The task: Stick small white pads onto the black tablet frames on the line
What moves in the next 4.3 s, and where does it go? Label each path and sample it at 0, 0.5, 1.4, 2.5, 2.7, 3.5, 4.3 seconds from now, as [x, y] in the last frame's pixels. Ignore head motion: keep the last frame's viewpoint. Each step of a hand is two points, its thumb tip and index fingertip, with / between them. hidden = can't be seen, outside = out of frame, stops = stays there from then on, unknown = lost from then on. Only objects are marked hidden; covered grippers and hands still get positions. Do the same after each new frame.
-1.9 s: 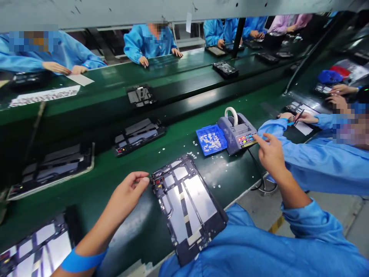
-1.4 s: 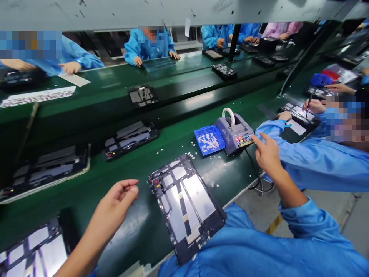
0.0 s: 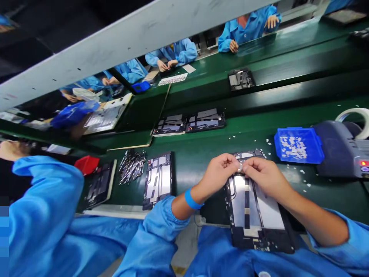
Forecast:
left hand: [242, 165]/[237, 167] [227, 168]/[228, 171] [230, 162]/[232, 165] [231, 161]/[231, 166] [231, 161]/[231, 165] [230, 162]/[231, 165] [231, 163]/[231, 160]
right hand: [242, 167]/[241, 172] [247, 165]/[235, 161] [247, 165]/[236, 163] [246, 164]/[238, 163] [246, 164]/[238, 163] [247, 164]/[237, 163] [247, 165]/[240, 163]

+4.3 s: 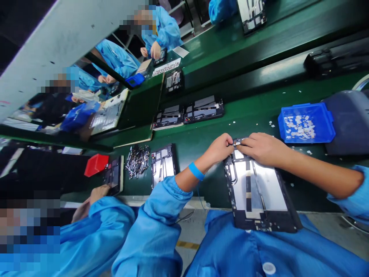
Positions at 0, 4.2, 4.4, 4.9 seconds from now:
black tablet frame: [258, 186] [155, 172] stops
black tablet frame with pale rim: [170, 116] [247, 187] [244, 161] [248, 151]
left hand: [230, 149]/[230, 146] [221, 141]/[221, 135] [220, 141]/[217, 134] unknown
right hand: [247, 150]/[239, 149] [271, 180]/[271, 147] [266, 172]/[261, 148] [258, 166]/[262, 139]

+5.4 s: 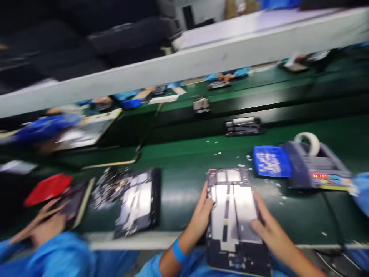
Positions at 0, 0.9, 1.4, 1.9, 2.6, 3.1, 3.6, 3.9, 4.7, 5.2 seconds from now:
black tablet frame with pale rim: [234, 218] [233, 225] stops
left hand: [204, 197]/[203, 181] [207, 177]/[211, 178] [207, 181]/[210, 180] [208, 184]/[209, 185] [209, 181]/[206, 180] [208, 183]/[207, 184] [210, 181]/[206, 181] [211, 182]/[209, 183] [201, 176]/[206, 173] [204, 180]/[209, 175]
right hand: [250, 218]/[252, 190] [215, 176]/[211, 178] [214, 177]/[214, 181] [213, 180]/[210, 182] [227, 180]/[227, 185] [216, 181]/[215, 186] [219, 179]/[219, 185] [217, 181]/[215, 186] [217, 171]/[223, 179] [213, 173]/[220, 180]

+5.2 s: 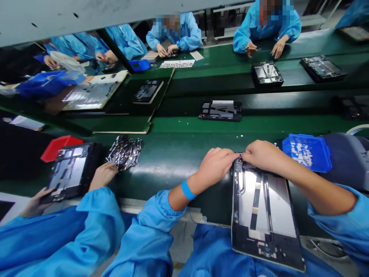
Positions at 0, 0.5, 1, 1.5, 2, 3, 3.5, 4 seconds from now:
black tablet frame with pale rim: [264, 209] [265, 207] [265, 209] [264, 209] [268, 207] [262, 206] [258, 204] [258, 204]
small white tape piece: hidden hidden hidden hidden hidden hidden outside [367, 190]
left hand: [234, 161]/[239, 156] [235, 162]/[239, 158] [230, 164]/[238, 159] [224, 163]/[237, 159] [234, 156]/[237, 146] [248, 161]/[240, 159] [240, 152]/[231, 150] [230, 151]/[224, 149]
right hand: [243, 155]/[250, 163] [254, 159]/[249, 158] [255, 165]/[244, 160] [255, 167]/[240, 163] [309, 178]/[297, 165] [300, 205]/[296, 181] outside outside/[361, 193]

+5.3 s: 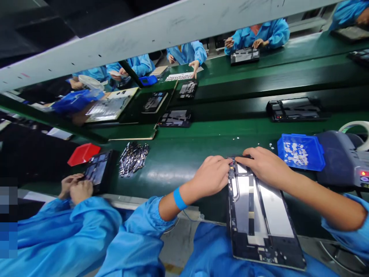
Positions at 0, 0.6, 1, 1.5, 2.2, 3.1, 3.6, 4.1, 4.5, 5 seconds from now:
black tablet frame with pale rim: [262, 212] [262, 211] [262, 210] [263, 209] [264, 208] [267, 214] [258, 210] [171, 173] [177, 171] [177, 171]
left hand: [226, 175]/[229, 174] [228, 161]/[229, 165] [232, 162]/[233, 165] [232, 162]/[233, 165] [231, 162]/[232, 165] [234, 165]/[234, 157] [234, 208]/[227, 178] [160, 169]/[156, 158] [239, 163]/[233, 157] [232, 162]/[232, 159]
right hand: [249, 162]/[235, 159] [251, 165]/[239, 163] [252, 164]/[238, 163] [252, 165]/[238, 162] [252, 165]/[237, 162] [255, 162]/[245, 159] [278, 218]/[269, 187] [257, 165]/[250, 159] [248, 157]/[241, 156] [239, 161]/[234, 160]

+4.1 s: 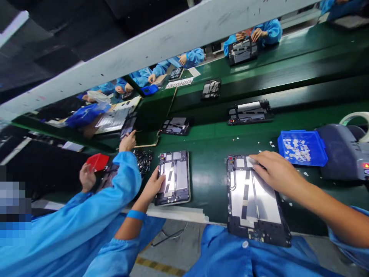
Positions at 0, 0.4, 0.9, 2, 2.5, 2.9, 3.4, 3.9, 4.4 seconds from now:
left hand: [164, 174]/[160, 164] [238, 163]/[232, 158] [231, 163]/[231, 160] [232, 166]/[229, 163] [232, 165]/[230, 165] [230, 163]/[228, 162] [230, 166]/[230, 166] stops
right hand: [255, 165]/[249, 159] [247, 158]/[241, 156] [238, 161]/[233, 161] [234, 165]/[232, 165] [245, 160]/[245, 164] [264, 162]/[261, 164] [238, 166]/[236, 170] [238, 165]/[237, 170] [239, 165]/[240, 168]

